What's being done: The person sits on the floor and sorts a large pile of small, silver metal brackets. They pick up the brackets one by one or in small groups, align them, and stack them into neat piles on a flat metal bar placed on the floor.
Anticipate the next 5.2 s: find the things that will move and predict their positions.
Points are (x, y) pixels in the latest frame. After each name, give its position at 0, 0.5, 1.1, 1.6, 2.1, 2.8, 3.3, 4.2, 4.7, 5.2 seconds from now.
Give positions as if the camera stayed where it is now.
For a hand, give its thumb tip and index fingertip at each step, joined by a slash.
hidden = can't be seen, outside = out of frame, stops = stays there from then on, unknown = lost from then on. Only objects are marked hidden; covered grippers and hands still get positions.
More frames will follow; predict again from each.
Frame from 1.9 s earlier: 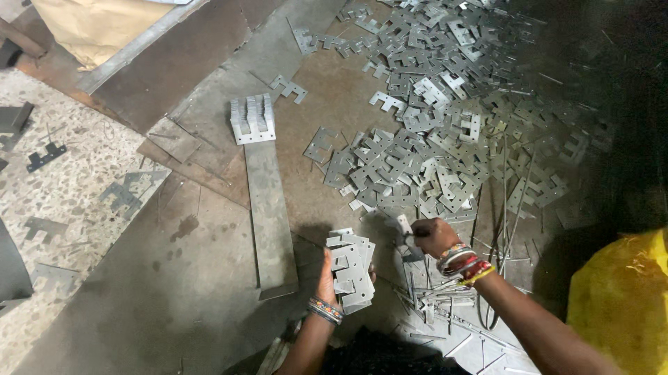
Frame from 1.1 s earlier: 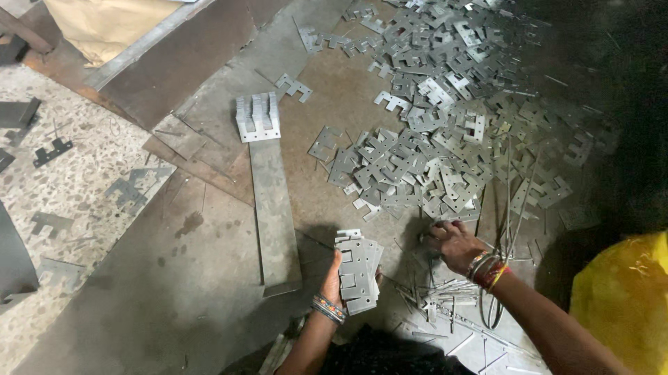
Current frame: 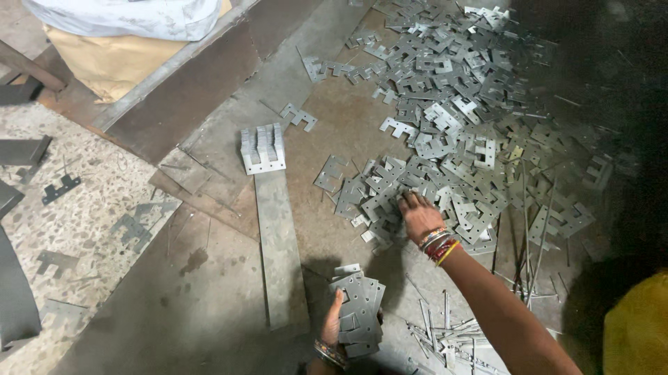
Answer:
stack of silver metal brackets: (358, 311) (360, 310) (366, 314) (366, 320) (362, 313) (344, 327) (348, 317) (357, 317) (356, 311) (352, 309)
notched silver metal bracket: hidden (424, 242) (412, 272) hidden hidden hidden hidden hidden hidden hidden
notched silver metal bracket: hidden hidden hidden (409, 258) (422, 298) hidden hidden hidden hidden hidden
small bunch of loose metal brackets: (378, 187) (378, 187) (378, 187) (378, 187) (378, 187) (369, 200) (373, 238) (365, 243) stops
left hand: (337, 290)/(365, 294) (356, 299)/(373, 299) (359, 301)/(381, 302) (360, 306)/(383, 306) (348, 299)/(372, 298) (332, 313)/(344, 307) (332, 302)/(356, 300) (338, 301)/(363, 296) (330, 297)/(366, 294) (325, 300)/(361, 293)
right hand: (410, 217)/(401, 202) (439, 257)/(437, 245) (436, 253)/(428, 244) (427, 273)/(409, 251) (424, 290)/(422, 266) (360, 185)/(377, 157) (392, 257)/(375, 226) (420, 265)/(416, 249) (438, 251)/(434, 239) (412, 263)/(423, 252)

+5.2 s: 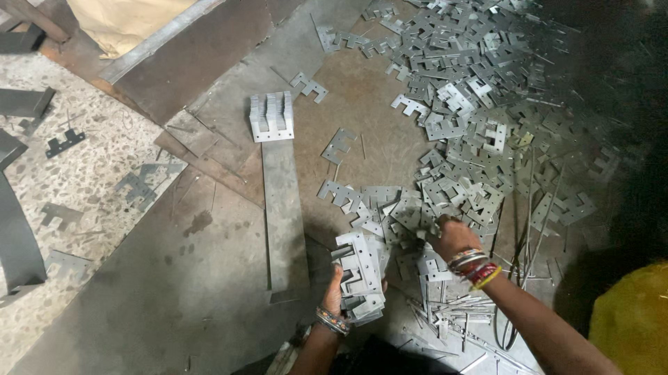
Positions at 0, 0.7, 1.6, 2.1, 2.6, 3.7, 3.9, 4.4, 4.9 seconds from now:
stack of silver metal brackets: (360, 278) (363, 285) (355, 278) (353, 283) (353, 279) (359, 296) (353, 295) (346, 284) (325, 298)
notched silver metal bracket: hidden hidden (407, 222) (371, 257) hidden hidden hidden hidden hidden
left hand: (335, 267)/(369, 264) (335, 263)/(371, 262) (331, 264)/(367, 260) (325, 264)/(365, 260) (324, 266)/(364, 261) (341, 268)/(366, 275) (335, 269)/(363, 271) (325, 273)/(355, 270) (307, 270)/(340, 259)
right hand: (422, 239)/(433, 229) (422, 251)/(420, 227) (404, 232)/(417, 214) (407, 244)/(410, 222) (420, 239)/(421, 231) (394, 289)/(377, 278) (382, 306)/(362, 292) (313, 370)/(304, 344) (348, 302)/(322, 300)

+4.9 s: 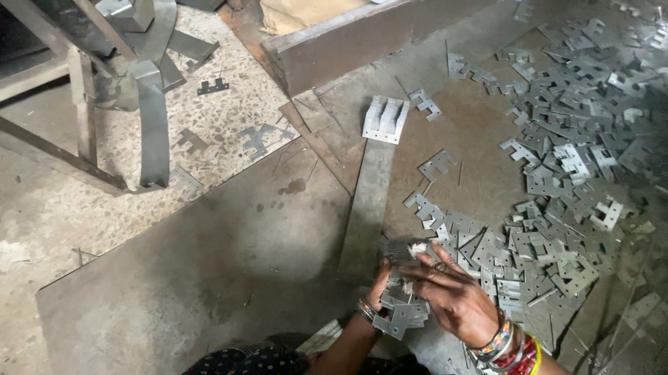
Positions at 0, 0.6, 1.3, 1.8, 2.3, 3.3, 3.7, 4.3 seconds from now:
stack of silver metal brackets: (403, 289) (358, 225) (360, 206) (367, 199) (365, 195) (370, 194) (372, 206) (372, 202)
left hand: (385, 260)/(418, 263) (368, 215)/(371, 211) (373, 199)/(366, 177) (342, 169)/(353, 168) (344, 166)/(362, 174) (339, 164)/(359, 162) (340, 171)/(359, 167) (346, 169)/(359, 168)
right hand: (434, 296)/(414, 283) (385, 221)/(392, 194) (378, 221)/(387, 180) (381, 218)/(386, 182) (376, 219)/(392, 176) (373, 222)/(394, 178) (382, 229)/(400, 185) (376, 227)/(398, 185)

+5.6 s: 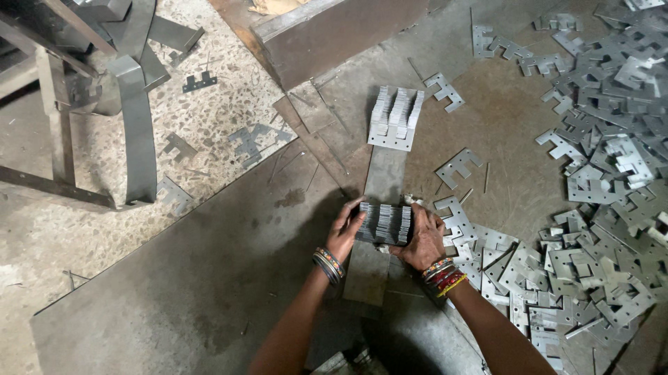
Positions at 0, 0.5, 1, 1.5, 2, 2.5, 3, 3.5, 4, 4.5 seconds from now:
notched silver metal bracket: hidden hidden hidden hidden hidden hidden hidden hidden (380, 232) (351, 209)
left hand: (365, 215)/(365, 198) (366, 230)/(352, 211) (367, 225)/(353, 225) (367, 228)/(351, 228) (366, 230)/(351, 232) (366, 229)/(354, 228) (366, 231)/(353, 227) (367, 231)/(354, 229) (380, 234)/(374, 225) (327, 203)/(327, 198)

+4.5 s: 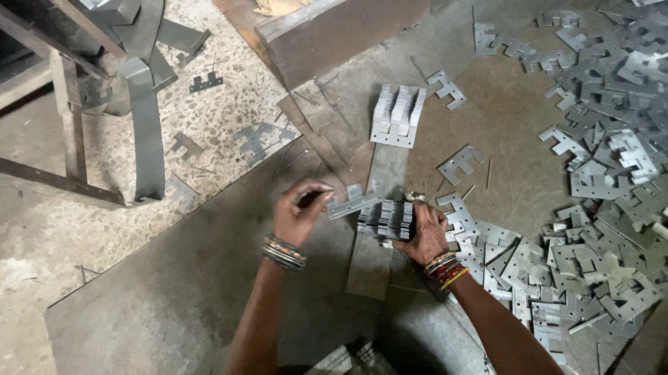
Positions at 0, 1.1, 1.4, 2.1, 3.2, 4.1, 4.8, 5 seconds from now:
notched silver metal bracket: (353, 203) (295, 221) stops
notched silver metal bracket: hidden hidden hidden (373, 216) (332, 194) (278, 198) stops
left hand: (330, 197)/(330, 192) (363, 223)/(357, 212) (363, 223)/(356, 212) (374, 216)/(365, 198) (308, 193)/(301, 196) (354, 189)/(367, 178) (345, 187)/(374, 186) (348, 189)/(375, 192)
right hand: (394, 246)/(411, 200) (393, 247)/(411, 200) (394, 247)/(410, 200) (394, 247)/(412, 201) (395, 245)/(409, 203) (392, 247)/(414, 201) (385, 251)/(404, 199) (395, 251)/(397, 210)

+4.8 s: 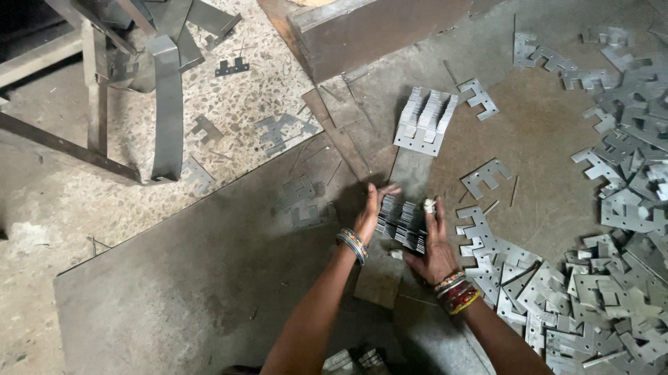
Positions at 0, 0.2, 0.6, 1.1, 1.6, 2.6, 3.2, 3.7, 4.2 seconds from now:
stack of silver metal brackets: (403, 223) (403, 220) (410, 220) (418, 144) (415, 146) (417, 140) (423, 138) stops
notched silver metal bracket: (311, 216) (311, 216) (311, 216) (311, 216) (311, 216) (315, 217) (326, 224) (391, 287) (436, 102)
notched silver metal bracket: (300, 192) (300, 192) (300, 192) (301, 197) (304, 195) (310, 203) (322, 221) (392, 288) (437, 102)
left hand: (370, 186)/(398, 187) (373, 187)/(399, 193) (387, 195)/(393, 192) (296, 212)/(286, 187) (303, 210)/(292, 185) (313, 228)/(307, 206) (319, 232)/(315, 204) (383, 293)/(381, 277) (357, 233)/(333, 211)
right hand: (405, 254)/(431, 204) (415, 255)/(423, 214) (416, 245)/(418, 207) (429, 172)/(428, 133) (424, 168)/(437, 128) (425, 161)/(467, 115) (427, 168)/(459, 129) (400, 300)/(389, 287) (473, 123)/(460, 118)

